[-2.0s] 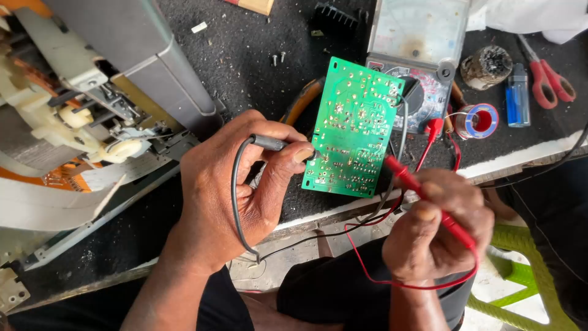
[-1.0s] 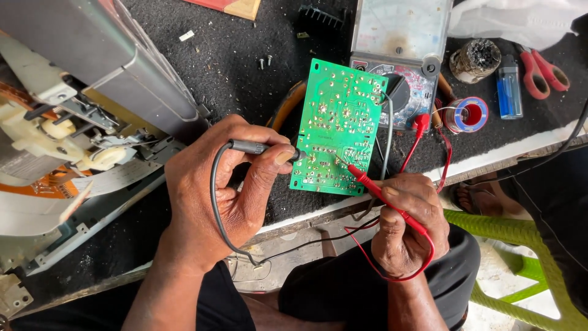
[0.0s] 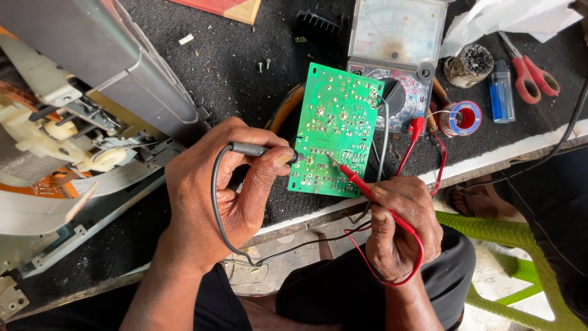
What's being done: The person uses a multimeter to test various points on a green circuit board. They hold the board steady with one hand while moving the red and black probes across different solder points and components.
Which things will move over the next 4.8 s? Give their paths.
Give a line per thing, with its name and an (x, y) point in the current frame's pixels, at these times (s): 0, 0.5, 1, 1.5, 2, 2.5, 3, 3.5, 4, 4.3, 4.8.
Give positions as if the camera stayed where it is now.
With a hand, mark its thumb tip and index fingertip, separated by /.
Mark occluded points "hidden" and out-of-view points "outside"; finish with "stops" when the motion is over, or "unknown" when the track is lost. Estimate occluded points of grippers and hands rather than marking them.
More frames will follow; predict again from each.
red multimeter probe: (376, 198) (375, 199) (374, 199) (374, 199) (369, 199) (369, 200) (378, 201) (374, 198) (374, 198) (391, 202) (394, 216)
right hand: (382, 208)/(377, 195) (378, 209)/(376, 196) (379, 211)/(373, 195) (377, 212)/(374, 196) (371, 218)/(366, 202) (369, 214)/(366, 200) (380, 213)/(379, 199) (376, 212)/(374, 196) (375, 211)/(373, 195) (398, 212)/(392, 198) (399, 223)/(399, 214)

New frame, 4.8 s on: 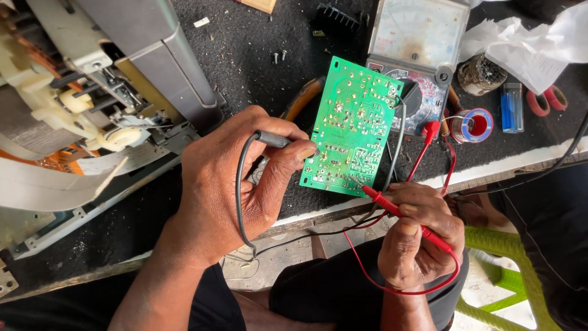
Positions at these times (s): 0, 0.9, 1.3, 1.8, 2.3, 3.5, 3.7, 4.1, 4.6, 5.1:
red multimeter probe: (405, 217) (399, 218) (399, 218) (397, 218) (398, 218) (383, 231) (379, 232) (386, 234) (377, 228) (378, 229)
right hand: (412, 224)/(410, 216) (403, 226)/(398, 213) (404, 225)/(395, 212) (403, 225)/(396, 212) (404, 225)/(395, 212) (387, 240)/(379, 227) (383, 242)/(375, 228) (389, 245)/(383, 229) (380, 237)/(376, 225) (380, 235)/(376, 223)

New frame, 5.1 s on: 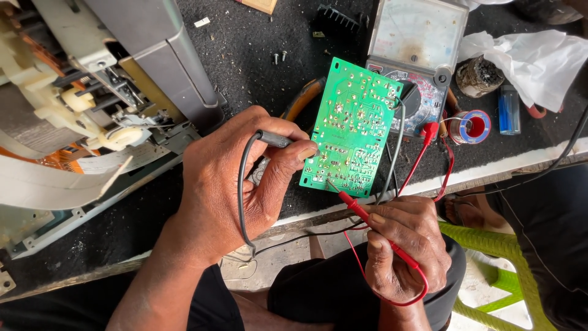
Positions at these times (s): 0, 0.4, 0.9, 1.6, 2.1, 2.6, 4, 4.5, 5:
red multimeter probe: (377, 229) (377, 231) (379, 229) (380, 228) (495, 137) (459, 94) (443, 95) (440, 96) (458, 106)
black multimeter probe: (283, 142) (283, 142) (282, 142) (282, 141) (283, 145) (285, 142) (272, 143) (266, 144) (255, 143)
black multimeter selector knob: (409, 98) (409, 98) (409, 98) (409, 98) (409, 98) (418, 96) (421, 97) (424, 101) (431, 101)
left hand: (306, 142)/(301, 147) (304, 142)/(300, 147) (305, 142)/(299, 144) (306, 141)/(301, 147) (304, 142)/(304, 149) (305, 139)/(302, 149) (291, 138)/(287, 150) (283, 136)/(279, 149) (274, 134)/(268, 138)
right hand: (379, 235)/(375, 224) (380, 242)/(375, 228) (382, 239)/(378, 225) (381, 238)/(377, 226) (461, 138)/(473, 139) (399, 115)/(436, 89) (417, 114)/(430, 91) (421, 110)/(432, 92) (423, 122)/(451, 102)

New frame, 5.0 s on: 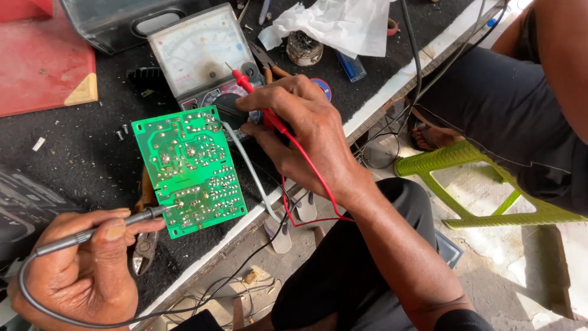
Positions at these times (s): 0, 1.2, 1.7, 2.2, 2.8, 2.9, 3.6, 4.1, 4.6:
red multimeter probe: (258, 100) (278, 204) (276, 213) (277, 203) (268, 207) (267, 208) (257, 208) (254, 209) (251, 211)
right hand: (246, 127)/(243, 104) (280, 212)/(280, 201) (278, 225)/(277, 208) (280, 210)/(276, 196) (267, 215)/(264, 202) (265, 217)/(264, 203) (258, 217)/(254, 203) (255, 219)/(251, 205) (249, 224)/(248, 209)

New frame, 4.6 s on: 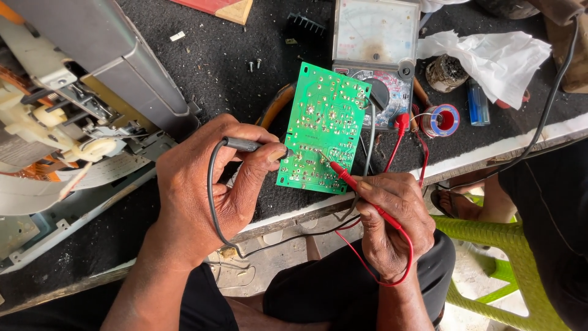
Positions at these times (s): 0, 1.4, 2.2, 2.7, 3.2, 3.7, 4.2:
red multimeter probe: (365, 195) (383, 204) (380, 199) (382, 200) (365, 210) (357, 211) (358, 210)
right hand: (363, 206)/(357, 191) (388, 214)/(380, 200) (385, 209)/(380, 195) (387, 211)/(387, 196) (359, 219)/(363, 208) (352, 225)/(351, 211) (353, 222)/(353, 210)

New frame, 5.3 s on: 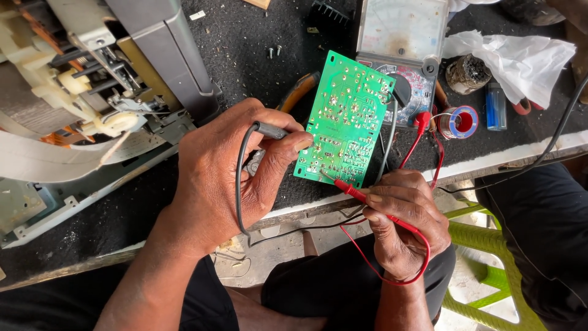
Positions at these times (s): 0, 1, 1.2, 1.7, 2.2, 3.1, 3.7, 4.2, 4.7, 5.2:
black multimeter probe: (278, 133) (280, 140) (282, 141) (280, 141) (282, 142) (286, 151) stops
left hand: (300, 134)/(295, 137) (305, 144)/(296, 149) (307, 143)/(299, 149) (304, 145)/(301, 152) (306, 145)/(302, 152) (318, 155)/(307, 159) stops

